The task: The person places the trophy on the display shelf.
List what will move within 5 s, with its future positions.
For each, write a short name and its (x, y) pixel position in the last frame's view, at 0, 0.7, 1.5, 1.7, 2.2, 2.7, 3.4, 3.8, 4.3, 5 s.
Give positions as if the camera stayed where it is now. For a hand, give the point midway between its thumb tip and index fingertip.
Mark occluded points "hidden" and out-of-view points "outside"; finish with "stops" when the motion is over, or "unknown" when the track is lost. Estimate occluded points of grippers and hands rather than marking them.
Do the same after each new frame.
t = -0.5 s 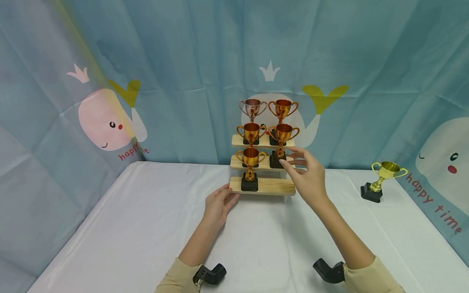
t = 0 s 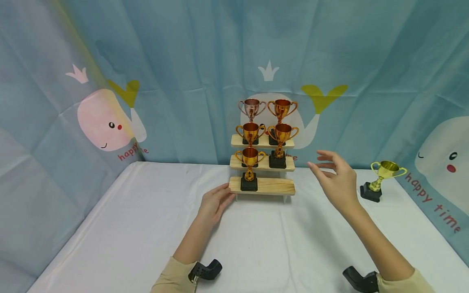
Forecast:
yellow-gold trophy with black base: (380, 181) (380, 181) (380, 181) (380, 181) (380, 181) (380, 181) (380, 180) (379, 179) (371, 177) (360, 175)
right hand: (310, 159) (340, 165) (381, 165) (390, 164) (402, 165) (390, 166) (387, 167) (388, 166) (379, 163) (365, 160)

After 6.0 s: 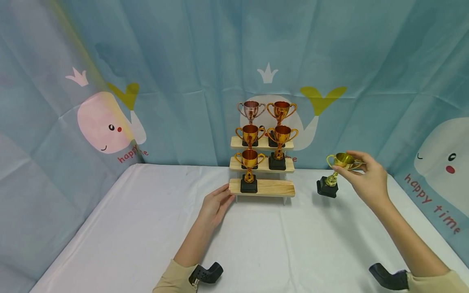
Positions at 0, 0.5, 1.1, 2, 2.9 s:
yellow-gold trophy with black base: (336, 174) (324, 173) (310, 173) (291, 171) hidden
right hand: (339, 160) (327, 159) (312, 158) (289, 157) unknown

